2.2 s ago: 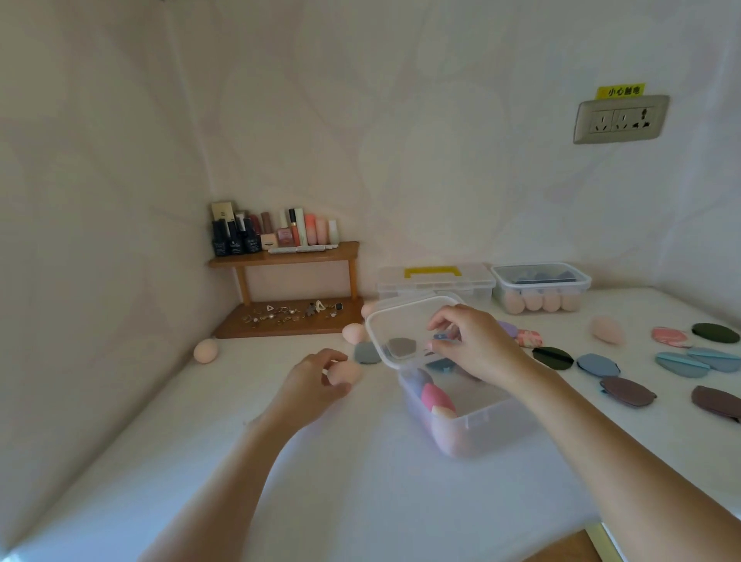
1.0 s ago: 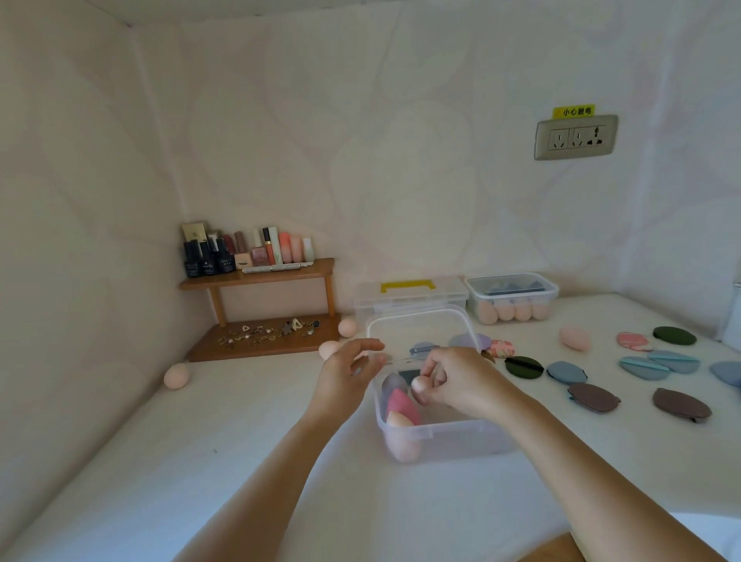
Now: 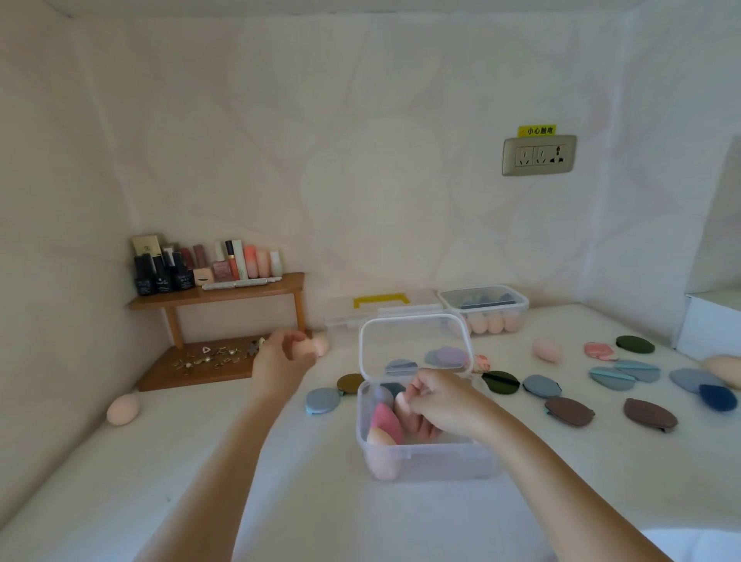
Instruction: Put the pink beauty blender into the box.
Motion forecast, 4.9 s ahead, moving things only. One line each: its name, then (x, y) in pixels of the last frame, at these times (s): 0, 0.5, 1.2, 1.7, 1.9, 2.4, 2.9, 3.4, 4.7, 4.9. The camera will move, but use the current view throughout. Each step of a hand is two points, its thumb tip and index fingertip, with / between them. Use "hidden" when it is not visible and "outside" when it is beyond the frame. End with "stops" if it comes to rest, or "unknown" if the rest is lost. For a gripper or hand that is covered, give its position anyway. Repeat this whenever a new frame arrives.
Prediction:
pale pink beauty blender: (303, 348) (404, 386) (413, 408) (414, 416) (413, 422) (406, 423) (409, 422) hidden (384, 409) (373, 405)
pale pink beauty blender: (320, 345) (320, 345) (320, 345) (320, 345) (320, 345) (326, 337) (326, 331) (411, 413) (381, 436) (381, 436)
left hand: (313, 352)/(304, 336) (422, 420)/(416, 371) (389, 405)/(418, 385) (395, 414)/(421, 384) (357, 362)/(382, 349) (328, 342)/(320, 329) (333, 329)/(319, 337) (407, 423)/(413, 399) (363, 393)/(379, 390) (247, 362)/(253, 352)
right hand: (412, 399)/(409, 411) (393, 366)/(405, 404) (394, 428)/(405, 413) (411, 413)/(429, 399) (409, 427)/(419, 406) (410, 436)/(414, 405) (413, 437)/(413, 410) (424, 419)/(412, 421) (387, 427)/(383, 425) (375, 422)/(371, 416)

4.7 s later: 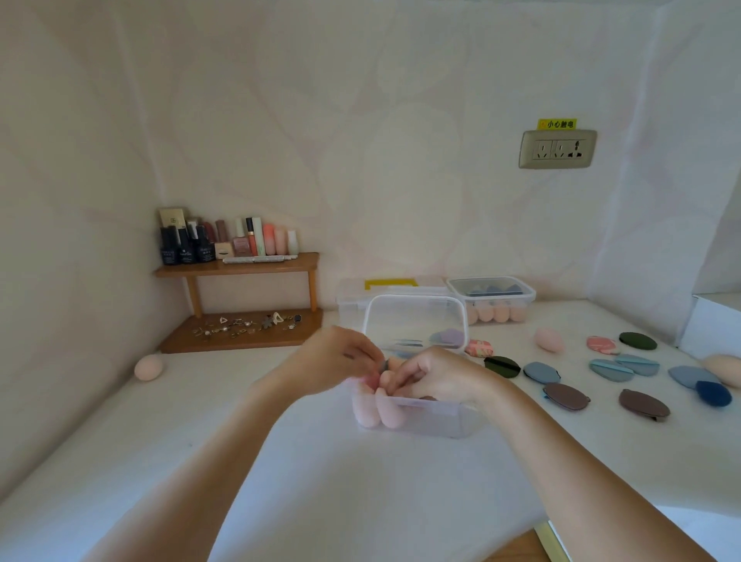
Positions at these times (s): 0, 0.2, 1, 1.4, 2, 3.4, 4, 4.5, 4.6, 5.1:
peach-pink beauty blender: (149, 367) (149, 367) (290, 312) (382, 361) (423, 366) (503, 356) (515, 387) (511, 386) hidden hidden
light pink beauty blender: (549, 340) (549, 340) (549, 340) (549, 340) (549, 340) (549, 340) (544, 343) (521, 354) (525, 371) (533, 400)
left hand: (370, 365)/(384, 363) (262, 332)/(269, 323) (295, 319)/(278, 296) (386, 364)/(381, 352) (409, 411)/(390, 389) (501, 408)/(511, 369) (510, 402)/(516, 367) (509, 401)/(509, 366) (510, 399)/(510, 366) (517, 396)/(523, 371)
right hand: (390, 398)/(386, 396) (379, 392)/(375, 387) (377, 380)/(378, 385) (380, 327)/(394, 356) (413, 362)/(422, 357) (514, 381)/(509, 374) (535, 351)/(554, 334) (530, 348)/(515, 339) (538, 369)/(523, 359) (539, 376)/(519, 384)

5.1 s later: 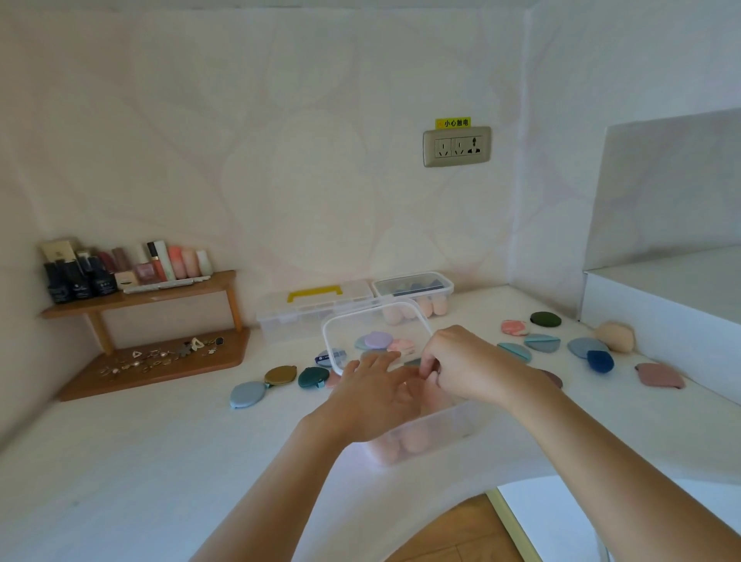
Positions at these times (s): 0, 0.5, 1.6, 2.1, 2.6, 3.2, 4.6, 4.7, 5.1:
light pink beauty blender: (433, 394) (436, 403) (435, 377) (446, 368) hidden hidden hidden hidden (476, 383)
beige beauty blender: (615, 336) (615, 336) (615, 336) (553, 340) (464, 345) (464, 391) (467, 418) stops
left hand: (414, 394)/(427, 366) (428, 398)/(433, 372) (442, 392)/(447, 395) (445, 380)/(454, 380) (451, 384)/(451, 387) (457, 395)/(454, 387) (450, 397)/(449, 397) (448, 392)/(448, 394) (401, 351)/(389, 327)
right hand: (436, 370)/(421, 380) (439, 406)/(418, 400) (562, 314)/(574, 303) (597, 338)/(630, 320) (461, 358)/(453, 346) (459, 404)/(462, 384) (451, 394)/(455, 391) (452, 399)/(452, 396) (448, 380)/(470, 336)

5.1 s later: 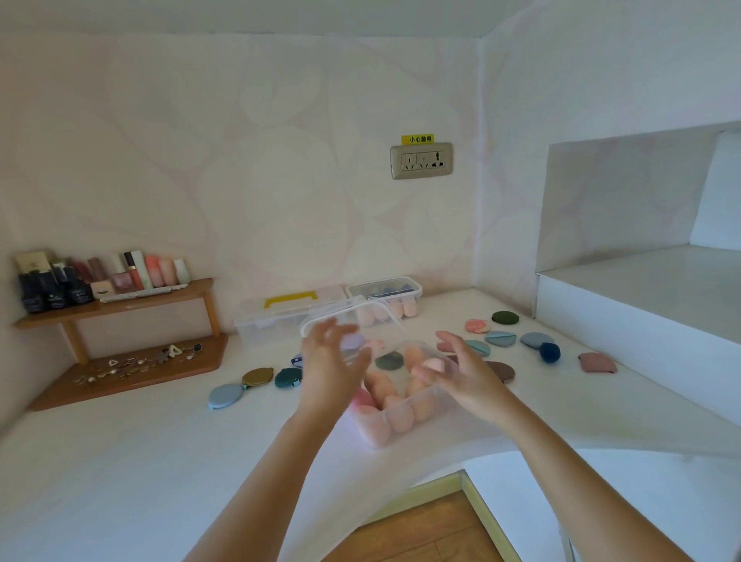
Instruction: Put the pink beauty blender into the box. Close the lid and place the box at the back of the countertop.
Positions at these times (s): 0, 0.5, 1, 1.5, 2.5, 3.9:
clear plastic box with white-rimmed hinged lid: (396, 396) (393, 395) (395, 393) (390, 392) (398, 352) (443, 361)
left hand: (367, 348)/(357, 327) (318, 354)/(321, 340) (408, 415)/(397, 353) (410, 402)/(399, 359) (389, 385)/(404, 338) (432, 413)/(449, 359)
right hand: (408, 371)/(431, 332) (413, 416)/(424, 362) (413, 403)/(440, 331) (416, 411)/(413, 362) (455, 358)/(443, 324) (478, 378)/(476, 356)

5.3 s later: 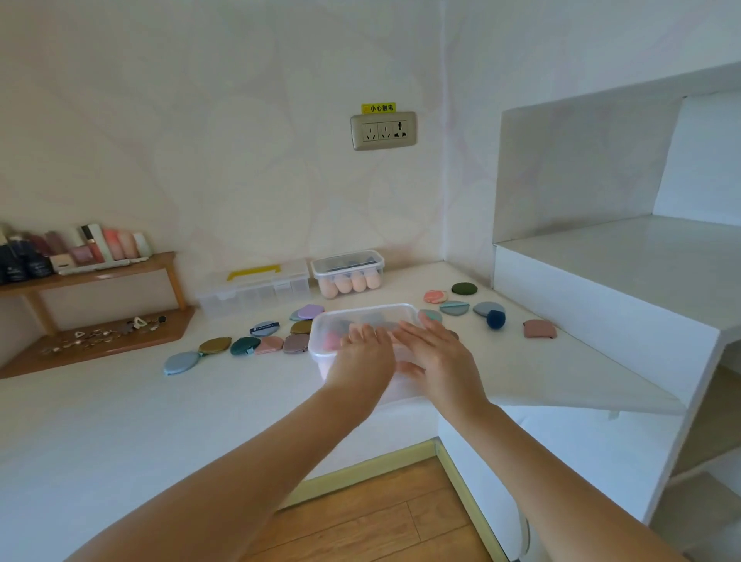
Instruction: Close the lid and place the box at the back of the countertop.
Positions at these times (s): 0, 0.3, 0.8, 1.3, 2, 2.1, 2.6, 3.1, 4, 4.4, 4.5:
clear plastic box with white-rimmed hinged lid: (370, 352) (362, 340) (361, 344) (362, 341) (364, 343) (363, 340) (370, 340) (371, 339) (371, 339) (372, 329) (375, 327)
light pink beauty blender: hidden hidden hidden (402, 334) hidden hidden hidden (403, 316) (400, 316) hidden hidden
dark blue beauty blender: (496, 319) (496, 319) (496, 319) (493, 321) (399, 331) (397, 327) (404, 317) (407, 323) (413, 334) stops
left hand: (367, 352)/(373, 320) (348, 358)/(338, 333) (339, 337)/(344, 321) (353, 288)/(347, 292) (355, 274)/(344, 287) (353, 276)/(337, 293) (361, 277)/(342, 296) (365, 271)/(342, 290) (372, 292)/(359, 314) (381, 326)/(379, 306) (381, 339)/(380, 311)
right hand: (398, 374)/(396, 338) (419, 364)/(412, 351) (396, 331)/(389, 302) (507, 325)/(493, 317) (392, 315)/(403, 329) (393, 311)/(401, 327) (414, 311)/(398, 320) (412, 337)/(410, 333) (425, 330)/(423, 334) (429, 302)/(433, 299) (413, 318)/(407, 299)

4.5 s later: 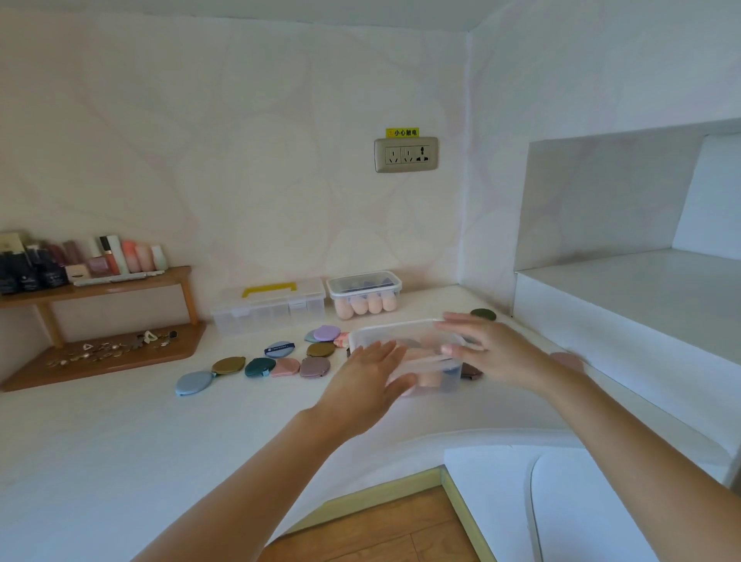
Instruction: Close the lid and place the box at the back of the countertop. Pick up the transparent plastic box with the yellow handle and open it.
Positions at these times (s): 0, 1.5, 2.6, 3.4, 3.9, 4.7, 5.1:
clear plastic box with white-rimmed hinged lid: (408, 358) (424, 270) (435, 281) stops
transparent box with yellow handle: (270, 306) (270, 306) (270, 306) (277, 301) (256, 293) (216, 439) (223, 442)
left hand: (410, 369)/(407, 338) (413, 270)/(416, 251) (428, 290)/(435, 274) (271, 310)/(265, 295) (262, 293)/(254, 280) (234, 452)/(220, 425) (185, 466)/(178, 413)
right hand: (442, 348)/(434, 327) (493, 324)/(495, 331) (493, 327)/(491, 326) (374, 336)/(373, 337) (385, 336)/(384, 326) (304, 471)/(295, 421) unknown

